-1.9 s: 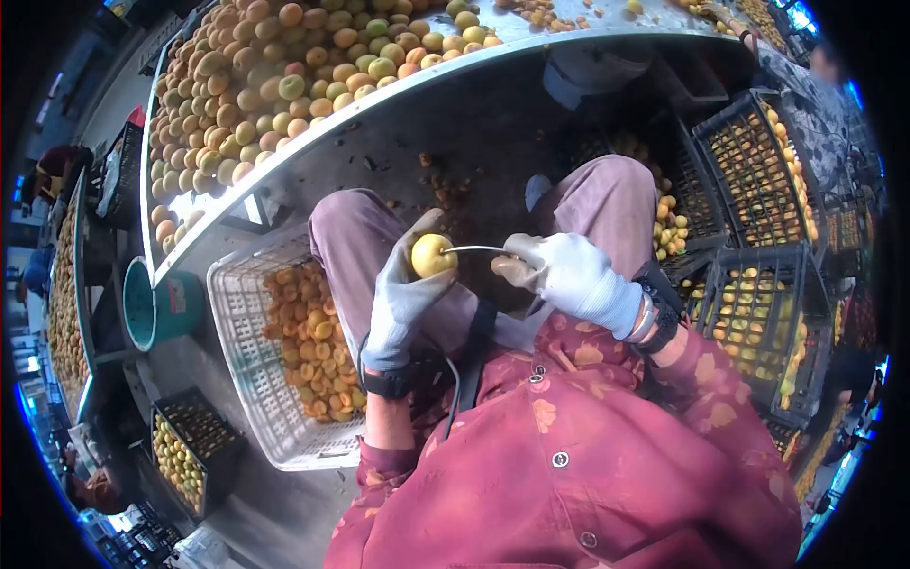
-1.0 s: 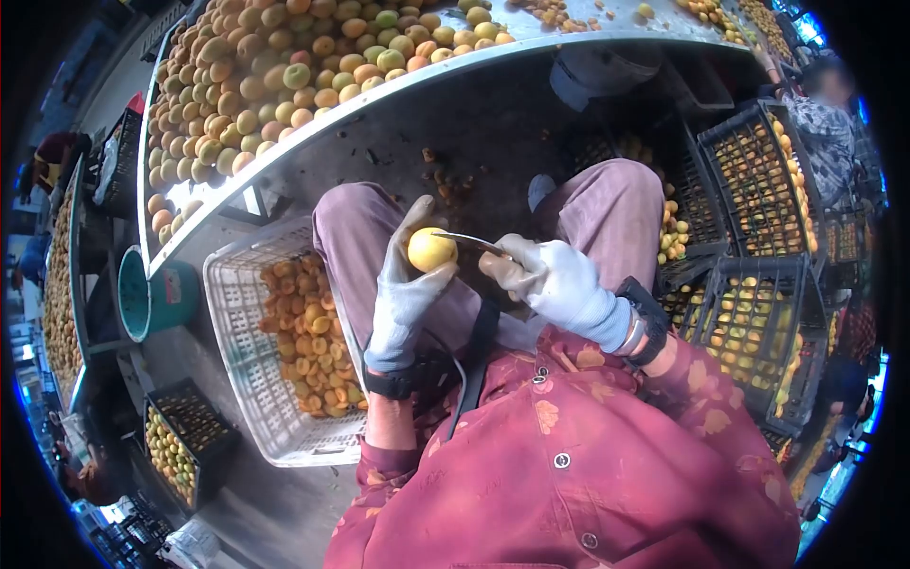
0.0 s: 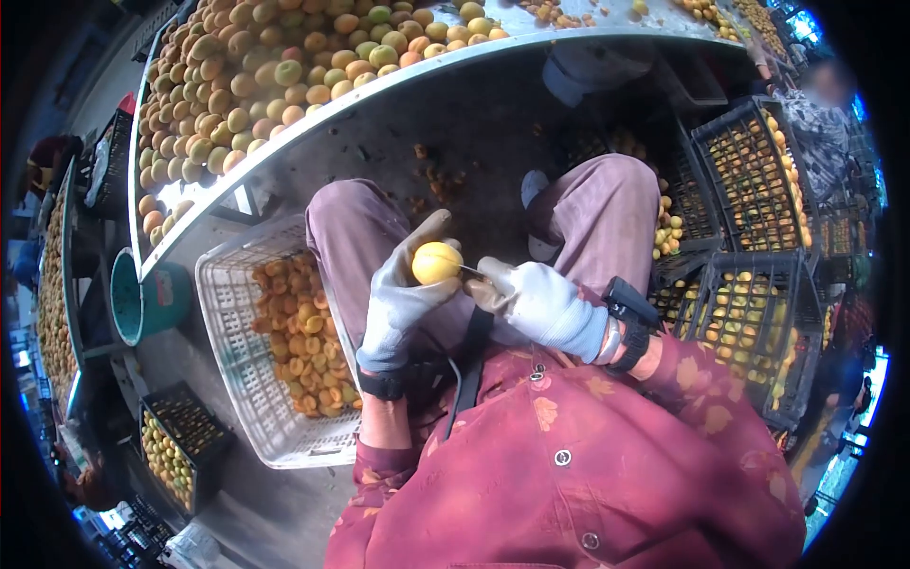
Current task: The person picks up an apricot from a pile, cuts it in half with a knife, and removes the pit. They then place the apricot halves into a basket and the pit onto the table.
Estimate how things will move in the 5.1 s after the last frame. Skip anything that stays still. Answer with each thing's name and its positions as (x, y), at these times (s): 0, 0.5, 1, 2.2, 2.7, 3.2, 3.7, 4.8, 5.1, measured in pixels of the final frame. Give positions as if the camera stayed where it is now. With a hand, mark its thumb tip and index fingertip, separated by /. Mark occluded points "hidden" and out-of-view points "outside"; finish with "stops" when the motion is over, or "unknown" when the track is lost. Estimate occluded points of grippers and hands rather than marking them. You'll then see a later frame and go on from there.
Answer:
curved knife with red handle: (481, 275) (471, 270) (476, 275) (487, 274) (487, 271) (481, 272) (480, 268) (436, 285) (430, 283)
yellow-orange apricot: (437, 263) (431, 256) (439, 265) (455, 270) (459, 261) (446, 261) (451, 262) (446, 274) (440, 272)
left hand: (458, 276)/(436, 215) (446, 262)/(450, 232) (467, 276)/(449, 234) (473, 274)/(455, 246) (475, 266)/(468, 243) (468, 264)/(435, 238) (473, 264)/(451, 243) (452, 278)/(443, 256) (447, 274)/(444, 259)
right hand: (469, 292)/(489, 283) (465, 291)/(479, 278) (473, 290)/(483, 278) (486, 290)/(497, 280) (484, 291)/(491, 279) (476, 290)/(484, 280) (484, 293)/(486, 275) (463, 295)/(440, 238) (451, 278)/(434, 241)

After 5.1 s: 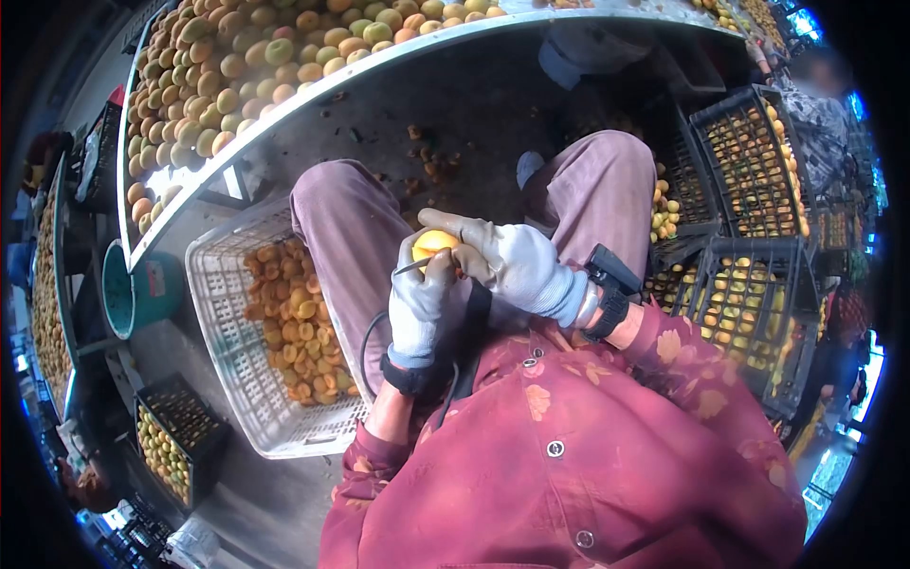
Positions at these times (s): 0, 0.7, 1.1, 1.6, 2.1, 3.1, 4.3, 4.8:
curved knife with red handle: (427, 260) (426, 217) (477, 222) (420, 178) (471, 200) (489, 254) (512, 226) (515, 218)
yellow-orange apricot: (437, 249) (432, 266) (432, 273) (403, 278) (420, 277) (435, 278) stops
hollow apricot half: hidden (428, 238) (441, 215) (238, 291) hidden hidden hidden hidden
brown apricot pit: hidden hidden (433, 274) (403, 276) (419, 277) (432, 277) stops
left hand: (444, 251)/(441, 236) (447, 259)/(430, 246) (441, 285)/(443, 228) (358, 260)/(416, 240) (375, 247)/(432, 241) (394, 246)/(442, 244) (403, 246)/(446, 244) (406, 244)/(448, 241)
right hand: (448, 254)/(431, 216) (448, 206)/(442, 213) (466, 174)/(456, 215) (352, 199)/(364, 141) (422, 203)/(409, 184) (450, 266)/(455, 250) (472, 229)/(462, 240) (479, 228)/(477, 235)

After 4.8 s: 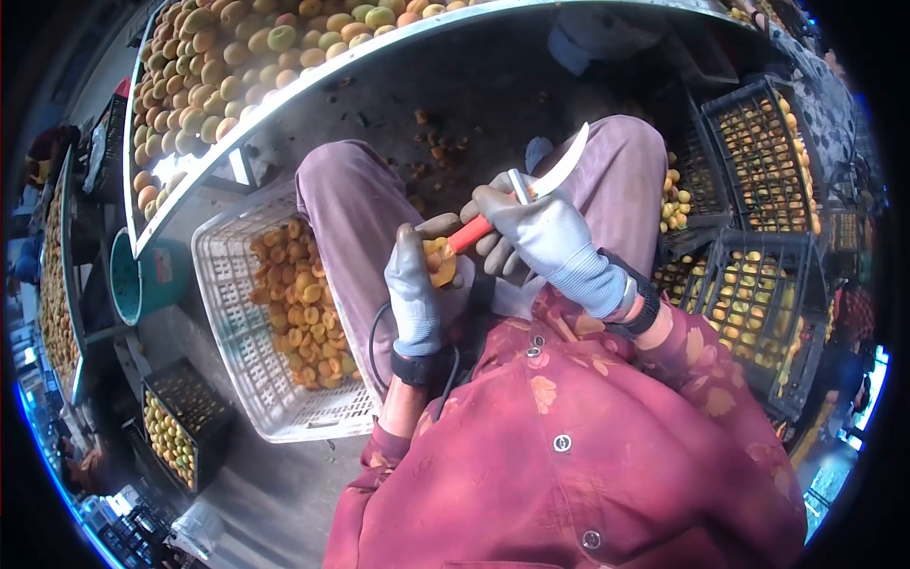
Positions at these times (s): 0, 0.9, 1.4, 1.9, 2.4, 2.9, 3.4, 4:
curved knife with red handle: (515, 199) (500, 247) (524, 247) (521, 242) (510, 237) (511, 284) (519, 233) (508, 223)
yellow-orange apricot: (437, 262) (435, 248) (424, 240) (427, 238) (422, 238) (418, 239) (433, 246) (432, 247)
brown apricot pit: (434, 260) (429, 248) (418, 241) (420, 239) (414, 238) (411, 239) (423, 247) (419, 252)
left hand: (405, 226)/(449, 223) (408, 230)/(433, 212) (382, 220)/(421, 204) (384, 216)/(425, 206) (379, 215)/(426, 204) (379, 218)/(424, 202) (388, 219)/(438, 214) (382, 223)/(439, 211)
right hand: (478, 209)/(476, 217) (460, 246)/(462, 247) (496, 225)/(478, 227) (499, 221)/(474, 224) (511, 212)/(474, 225) (475, 270)/(472, 245) (500, 211)/(478, 221) (509, 196)/(477, 218)

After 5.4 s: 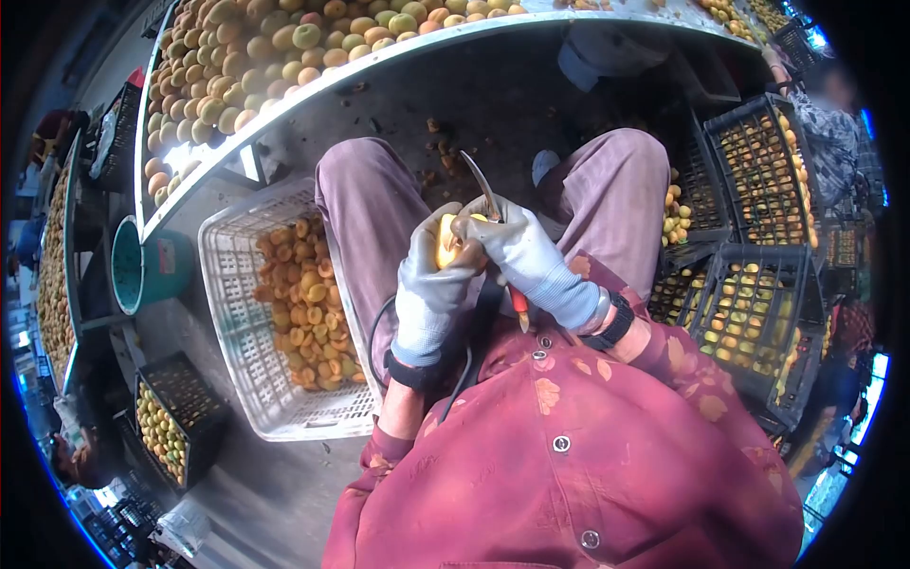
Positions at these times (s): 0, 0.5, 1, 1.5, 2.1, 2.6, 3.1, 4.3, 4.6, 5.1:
curved knife with red handle: (499, 230) (522, 198) (454, 221) (487, 222) (493, 235) (497, 229) (537, 202) (673, 198) (685, 179) (693, 151)
yellow-orange apricot: (451, 240) (492, 201) (430, 269) (448, 266) (469, 263) (471, 280) (485, 240) hidden hidden hidden
brown apricot pit: (448, 239) (398, 247) hidden hidden (459, 253) (429, 244) (398, 235) hidden hidden hidden
left hand: (470, 240)/(461, 219) (372, 239)/(432, 220) (446, 256)/(445, 241) (464, 267)/(456, 268) (453, 266)/(458, 273) (463, 250)/(469, 243) (376, 232)/(408, 235) outside outside (778, 119)/(781, 121)
right hand: (457, 219)/(457, 220) (473, 178)/(458, 185) (438, 238)/(449, 234) (444, 231)/(448, 248) (466, 218)/(457, 245) (463, 246)/(461, 235) (492, 203)/(486, 206) (672, 152)/(639, 144) (680, 152)/(647, 147) (681, 157)/(653, 167)

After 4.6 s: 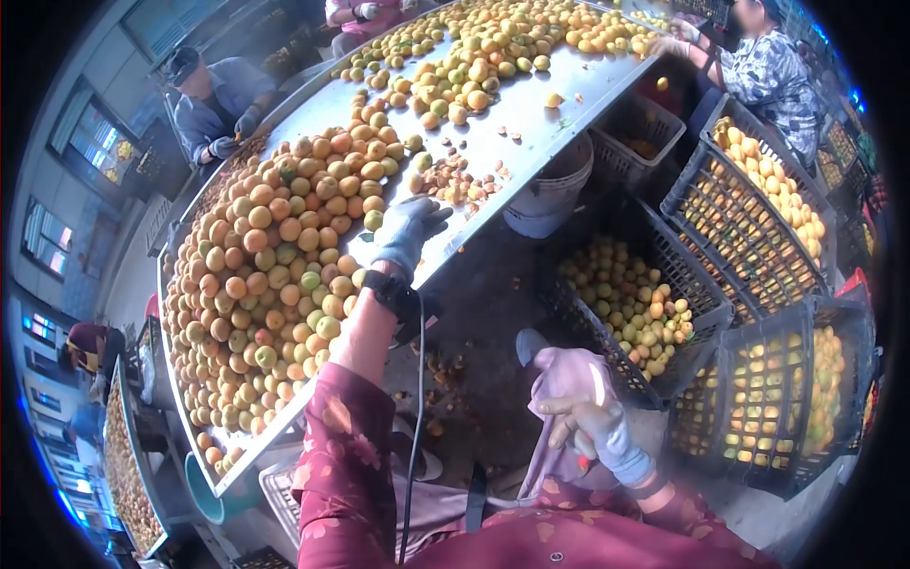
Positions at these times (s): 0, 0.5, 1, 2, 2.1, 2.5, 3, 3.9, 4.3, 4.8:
curved knife with red handle: (590, 427) (602, 381) (598, 410) (594, 433) (596, 418) (588, 430) (582, 429) (509, 494) (475, 502) (449, 511)
pale yellow apricot: hidden hidden hidden hidden hidden (210, 376) (232, 346) (255, 495) (341, 525) (384, 532)
left hand: (432, 196)/(440, 199) (589, 482)/(626, 445) outside/(591, 566) outside outside (321, 422)/(324, 404) (252, 358)/(248, 340) (273, 477)/(261, 432) (333, 485)/(368, 467) (380, 496)/(413, 482)
right hand: (578, 405)/(547, 407) (584, 404)/(559, 423) (586, 402)/(551, 410) (587, 406)/(552, 409) (586, 406)/(551, 409) (583, 400)/(550, 403) (581, 390)/(547, 400) (487, 498)/(479, 483) (468, 518)/(469, 506) (449, 529)/(459, 522)

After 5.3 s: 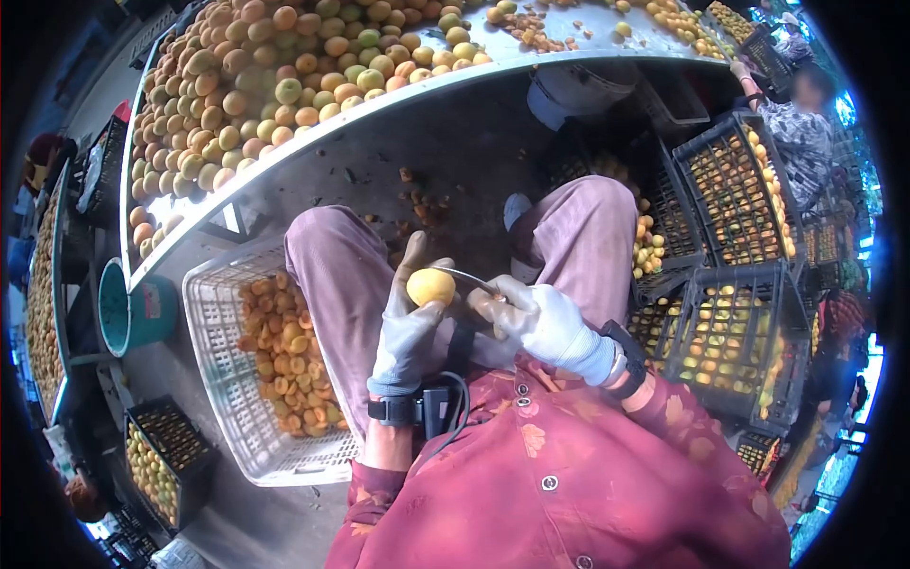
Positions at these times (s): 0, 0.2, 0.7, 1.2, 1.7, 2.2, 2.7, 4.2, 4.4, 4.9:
curved knife with red handle: (486, 287) (485, 295) (483, 293) (485, 307) (479, 300) (482, 305) (486, 304) (465, 300) (474, 301) (464, 308)
pale yellow apricot: (431, 289) (434, 290) (442, 288) (452, 299) (453, 293) (455, 298) (463, 297) (451, 289) (458, 298) (444, 295)
left hand: (440, 304)/(421, 245) (451, 301)/(426, 247) (462, 301)/(439, 252) (469, 309)/(456, 271) (455, 299)/(463, 265) (468, 306)/(462, 272) (473, 304)/(463, 270) (438, 284)/(474, 279) (448, 286)/(470, 282) (417, 281)/(462, 280)
right hand: (486, 310)/(488, 307) (488, 317)/(487, 308) (485, 316)/(496, 305) (490, 326)/(505, 320) (475, 315)/(489, 307) (496, 332)/(484, 321) (484, 316)/(492, 300) (466, 318)/(480, 306) (474, 312)/(479, 311) (462, 321)/(466, 297)

